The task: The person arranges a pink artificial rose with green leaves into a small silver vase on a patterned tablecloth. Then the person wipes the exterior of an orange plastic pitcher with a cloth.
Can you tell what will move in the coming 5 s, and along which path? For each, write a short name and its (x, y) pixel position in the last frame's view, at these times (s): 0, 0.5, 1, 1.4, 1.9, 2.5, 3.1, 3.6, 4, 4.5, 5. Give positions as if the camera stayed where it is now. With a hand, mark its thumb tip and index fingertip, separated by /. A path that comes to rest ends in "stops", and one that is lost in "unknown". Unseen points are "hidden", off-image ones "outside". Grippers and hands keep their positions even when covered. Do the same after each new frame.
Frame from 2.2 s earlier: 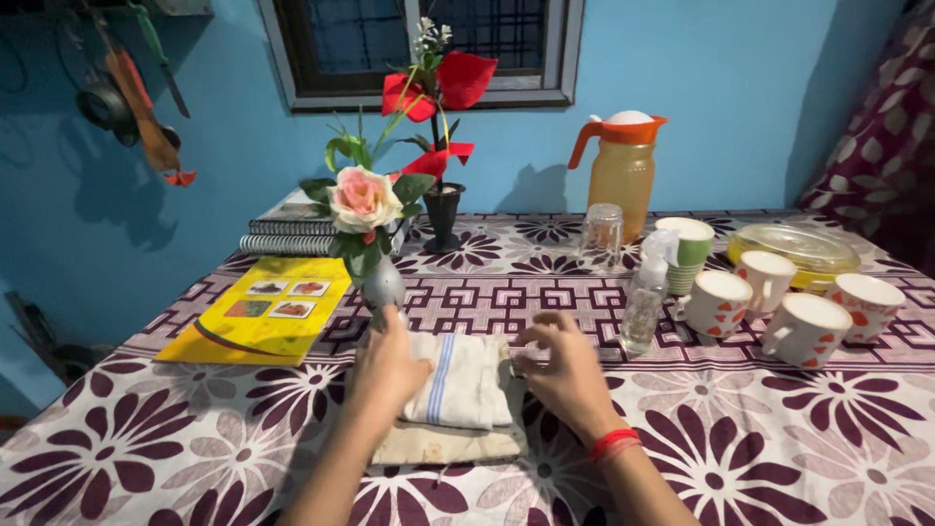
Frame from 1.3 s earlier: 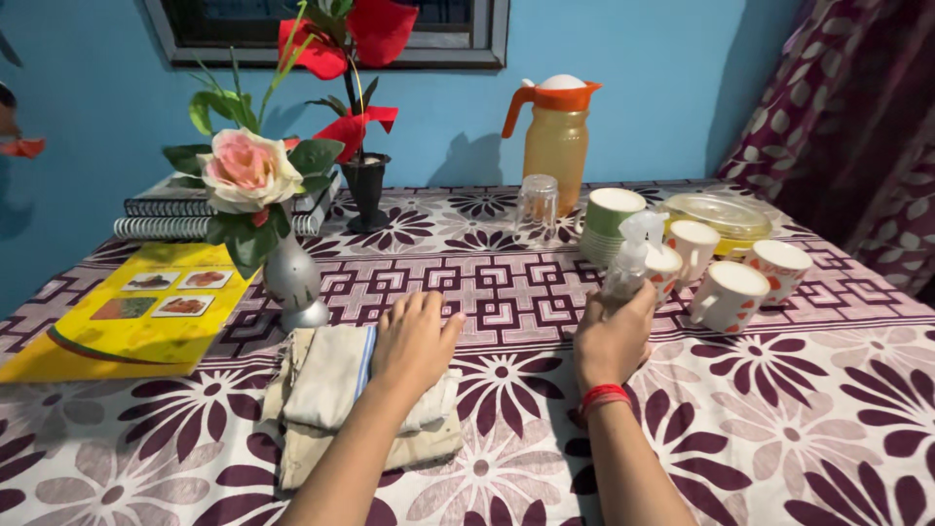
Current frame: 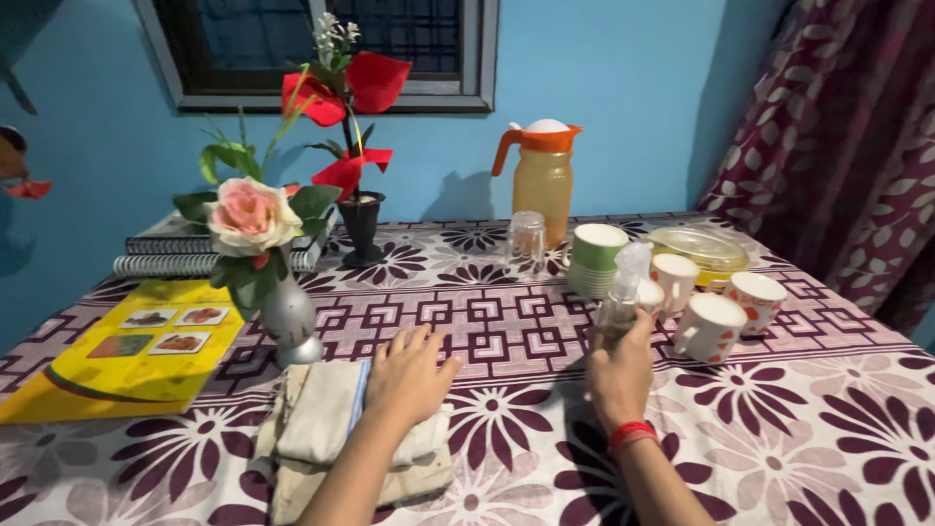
orange plastic pitcher: (542, 186) (542, 186) (542, 186) (542, 186) (542, 186) (542, 186) (689, 224) (624, 243) (560, 241) (502, 272) (519, 255)
clear spray bottle: (619, 302) (685, 315) stops
clear drinking glass: (526, 243) (526, 243) (526, 243) (526, 243) (634, 312) (496, 305) (510, 326) (443, 235) stops
left hand: (457, 361)/(439, 330) (460, 354)/(442, 325) (509, 378)/(489, 343) (532, 376)/(503, 336) (543, 364)/(509, 330) (520, 343)/(463, 323) (527, 370)/(461, 343) (502, 348)/(435, 311) (527, 314)/(481, 278) (525, 342)/(477, 279) (530, 342)/(468, 257)
right hand: (601, 337)/(632, 308) (647, 339)/(696, 328) (575, 377)/(584, 345) (592, 348)/(640, 302) (600, 336)/(651, 316) (524, 341)/(533, 295) (617, 281)/(743, 266) (569, 286)/(671, 269) (511, 309)/(605, 274) (493, 342)/(549, 286) (494, 339)/(562, 267)

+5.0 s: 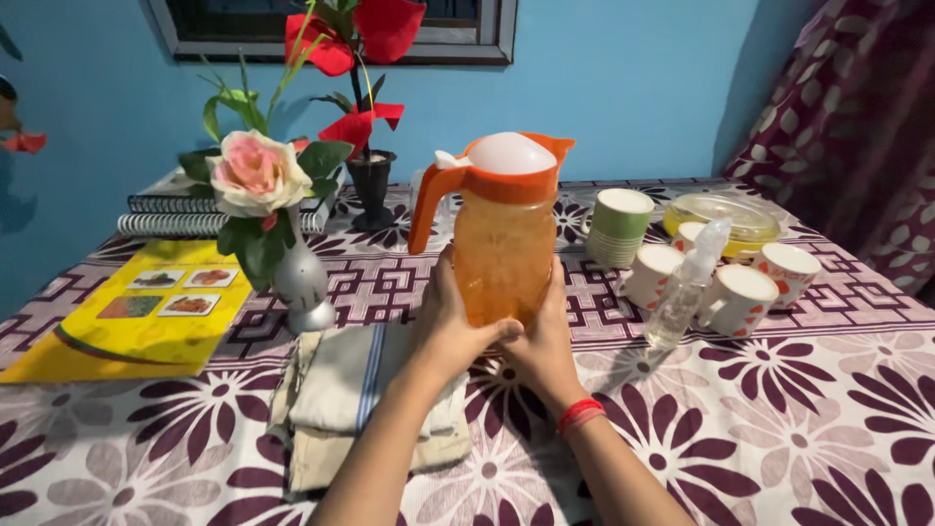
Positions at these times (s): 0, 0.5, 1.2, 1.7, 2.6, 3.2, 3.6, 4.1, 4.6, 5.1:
orange plastic pitcher: (505, 238) (506, 248) (474, 259) (467, 259) (432, 254) (426, 252) (419, 248) (451, 255) (431, 267) (434, 273)
clear spray bottle: (685, 288) (685, 288) (637, 290) (558, 303) (532, 340) (560, 368) (573, 344) (551, 344) stops
left hand: (519, 328)/(453, 242) (463, 315)/(440, 308) (493, 336)/(424, 270) (489, 331)/(440, 274) (446, 312)/(423, 273) (433, 309)/(419, 276) (413, 312)/(412, 283) (414, 318)/(421, 308) (428, 329)/(414, 266) (428, 346)/(415, 269)
right hand: (482, 326)/(550, 250) (545, 301)/(581, 261) (608, 293)/(685, 273) (580, 271)/(560, 275) (530, 346)/(516, 294) (539, 395)/(519, 350) (537, 348)/(534, 314) (515, 344)/(511, 295) (516, 343)/(519, 275) (532, 361)/(518, 301)

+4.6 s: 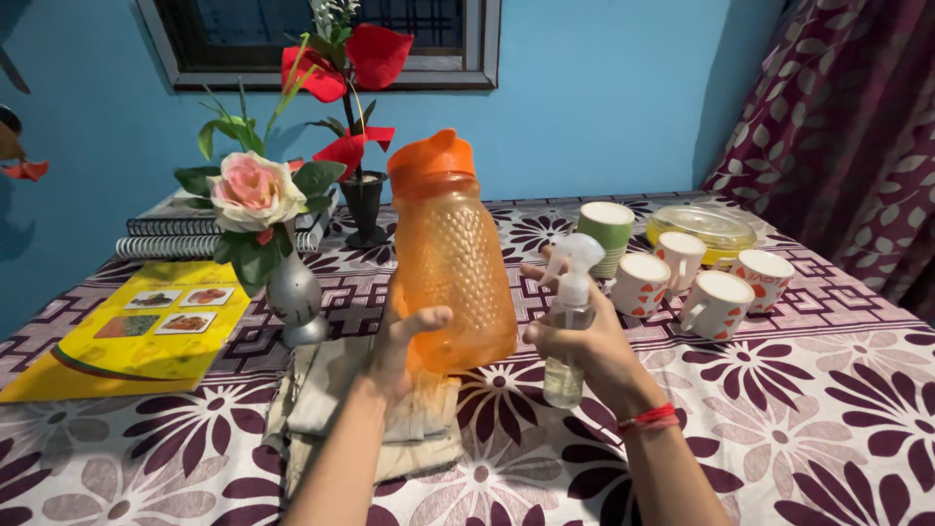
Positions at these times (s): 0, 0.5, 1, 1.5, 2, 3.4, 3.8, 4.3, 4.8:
orange plastic pitcher: (450, 256) (454, 261) (449, 252) (443, 263) (459, 274) (458, 267) (440, 262) (448, 266) (429, 260)
clear spray bottle: (568, 323) (574, 328) (565, 337) (554, 335) (569, 329) (558, 344) (570, 335) (578, 328) (604, 312)
left hand: (446, 316)/(432, 256) (445, 332)/(434, 258) (417, 325)/(445, 273) (430, 303)/(438, 269) (439, 318)/(450, 283) (396, 290)/(420, 263) (409, 280)/(422, 269) (411, 282)/(433, 274) (419, 287)/(416, 255)
right hand: (531, 333)/(536, 267) (546, 351)/(534, 292) (533, 348)/(521, 296) (521, 353)/(508, 287) (542, 346)/(532, 284) (533, 359)/(515, 307) (538, 340)/(538, 307) (543, 331)/(546, 296) (570, 303)/(589, 273)

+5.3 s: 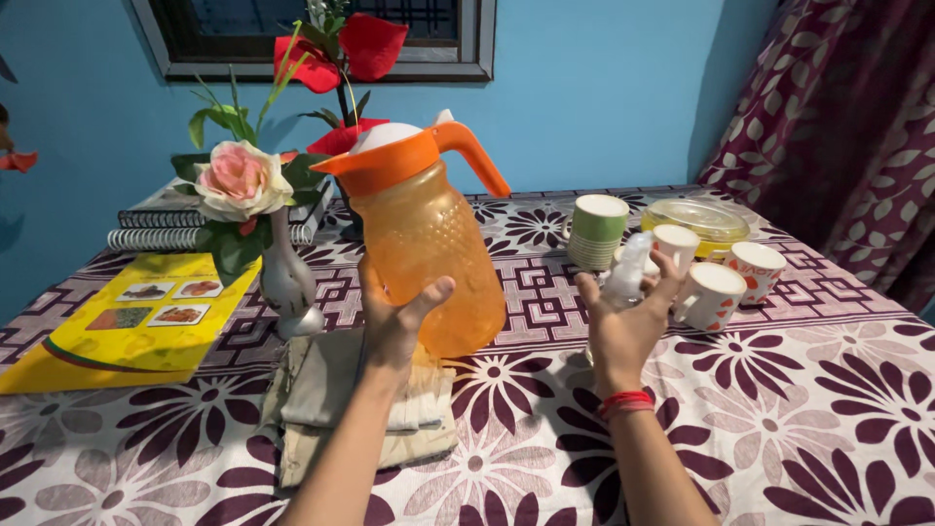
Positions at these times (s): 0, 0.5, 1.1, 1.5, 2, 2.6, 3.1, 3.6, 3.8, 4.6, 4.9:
orange plastic pitcher: (422, 243) (417, 242) (411, 236) (439, 245) (425, 254) (437, 258) (447, 263) stops
white cloth with blue stripes: (342, 380) (342, 380) (446, 357) (512, 357) (509, 396) (448, 261) (491, 311) (442, 240) (439, 240) (503, 305) (495, 314)
left hand: (447, 285)/(404, 239) (454, 286)/(389, 235) (448, 282)/(386, 229) (469, 295)/(399, 229) (454, 290)/(410, 236) (461, 299)/(416, 239) (460, 304)/(438, 248) (449, 290)/(413, 238) (439, 288)/(412, 234) (463, 301)/(446, 247) (453, 291)/(442, 250)
right hand: (583, 279)/(652, 257) (496, 334)/(500, 332) (498, 312)/(491, 311) (543, 285)/(541, 289) (481, 362)/(495, 342) (448, 240)/(472, 209) (505, 280)/(500, 258) (417, 271)/(431, 189) (418, 298)/(387, 227) (521, 262)/(490, 251) (505, 283)/(486, 282)

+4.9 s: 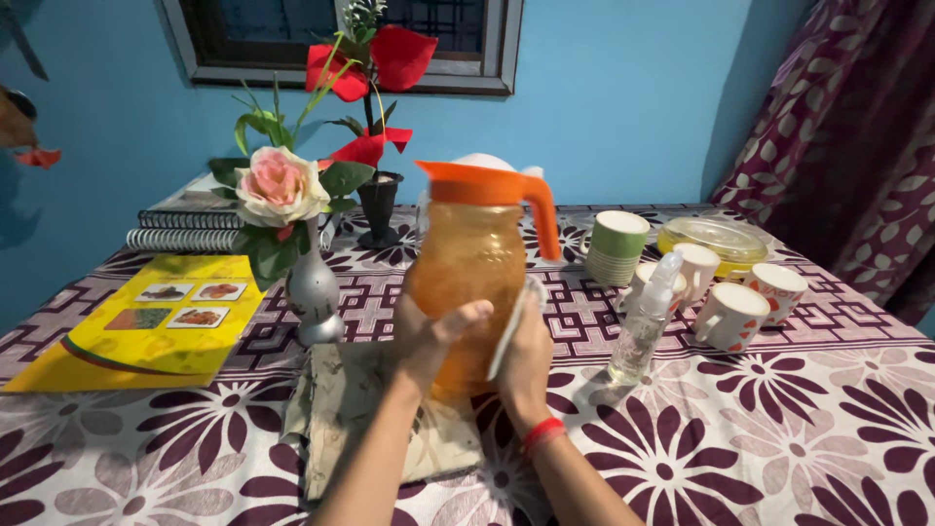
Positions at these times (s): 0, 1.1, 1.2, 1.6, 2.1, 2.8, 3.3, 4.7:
orange plastic pitcher: (469, 273) (481, 273) (481, 269) (459, 272) (503, 303) (488, 296) (512, 305) (461, 270)
white cloth with blue stripes: (516, 324) (552, 342) (548, 330) (492, 318) (571, 310) (524, 258) (583, 290) (475, 318)
left hand: (480, 300)/(468, 258) (454, 295)/(453, 258) (450, 285)/(443, 246) (457, 290)/(445, 253) (482, 313)/(474, 253) (496, 311)/(472, 250) (480, 323)/(483, 259) (428, 271)/(482, 266)
right hand: (529, 294)/(506, 291) (541, 288)/(505, 287) (549, 287)/(512, 285) (476, 338)/(498, 268) (579, 268)/(545, 256) (507, 289)/(502, 244) (590, 260)/(549, 241) (454, 400)/(430, 342)

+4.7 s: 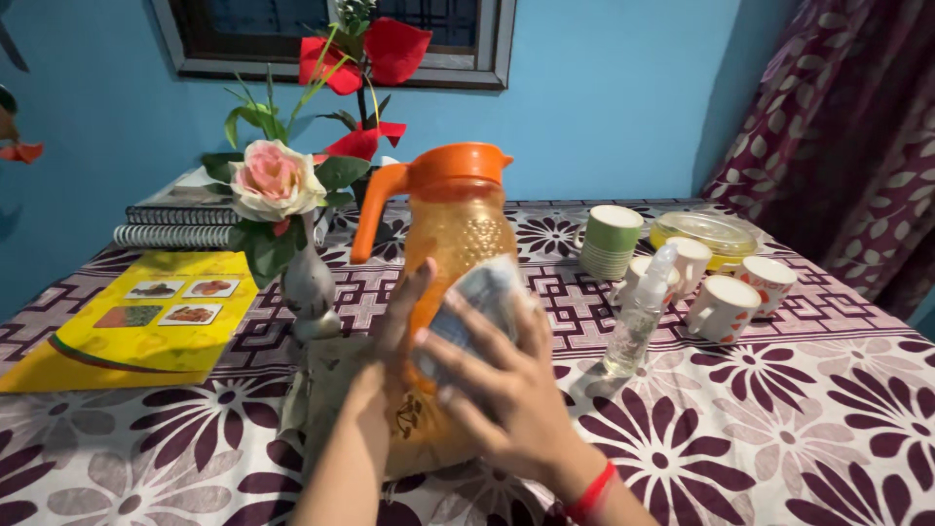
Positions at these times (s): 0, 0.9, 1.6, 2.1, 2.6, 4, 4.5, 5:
orange plastic pitcher: (457, 266) (484, 275) (493, 284) (482, 284) (453, 266) (492, 281) (483, 262) (484, 278)
white cloth with blue stripes: (472, 313) (487, 282) (511, 218) (526, 245) (491, 329) (560, 353) (541, 322) (515, 341)
left hand: (425, 267)/(478, 262) (458, 282)/(477, 253) (449, 279)/(478, 265) (440, 273)/(489, 274) (418, 266)/(455, 253) (463, 295)/(457, 236) (462, 277)/(431, 234) (478, 299)/(478, 246)
right hand: (451, 394)/(428, 337) (475, 289)/(470, 217) (514, 213)/(529, 145) (520, 232)/(549, 182) (472, 348)/(528, 269) (544, 278)/(495, 291) (536, 293)/(521, 303) (511, 322)/(541, 245)

